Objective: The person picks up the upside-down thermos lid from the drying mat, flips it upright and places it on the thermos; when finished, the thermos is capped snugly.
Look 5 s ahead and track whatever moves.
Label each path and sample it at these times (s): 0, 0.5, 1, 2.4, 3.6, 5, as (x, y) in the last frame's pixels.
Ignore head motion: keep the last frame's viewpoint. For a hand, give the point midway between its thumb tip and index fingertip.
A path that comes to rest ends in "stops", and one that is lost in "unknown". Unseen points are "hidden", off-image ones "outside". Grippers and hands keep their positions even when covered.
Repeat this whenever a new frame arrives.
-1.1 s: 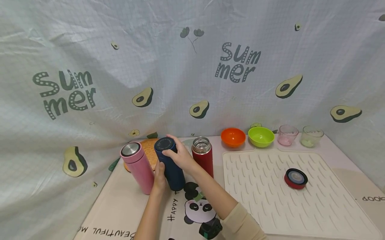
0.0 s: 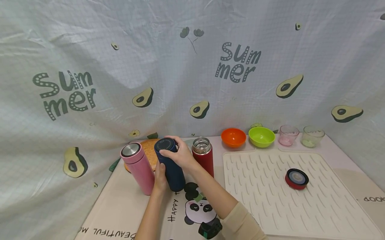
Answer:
red thermos lid with steel top: (297, 179) (297, 179) (297, 179) (297, 179) (295, 178) (221, 188)
left hand: (160, 155) (159, 155) (160, 155) (157, 164) (214, 197) (216, 185)
right hand: (161, 144) (161, 144) (160, 145) (168, 152) (289, 171) (213, 188)

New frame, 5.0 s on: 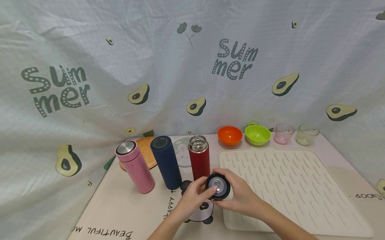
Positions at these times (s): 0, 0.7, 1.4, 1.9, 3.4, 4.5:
red thermos lid with steel top: (218, 187) (211, 181) (215, 180) (208, 148) (198, 141) (198, 141)
left hand: (213, 184) (207, 181) (208, 183) (194, 156) (194, 144) (193, 144)
right hand: (210, 186) (212, 184) (207, 178) (202, 147) (193, 136) (193, 136)

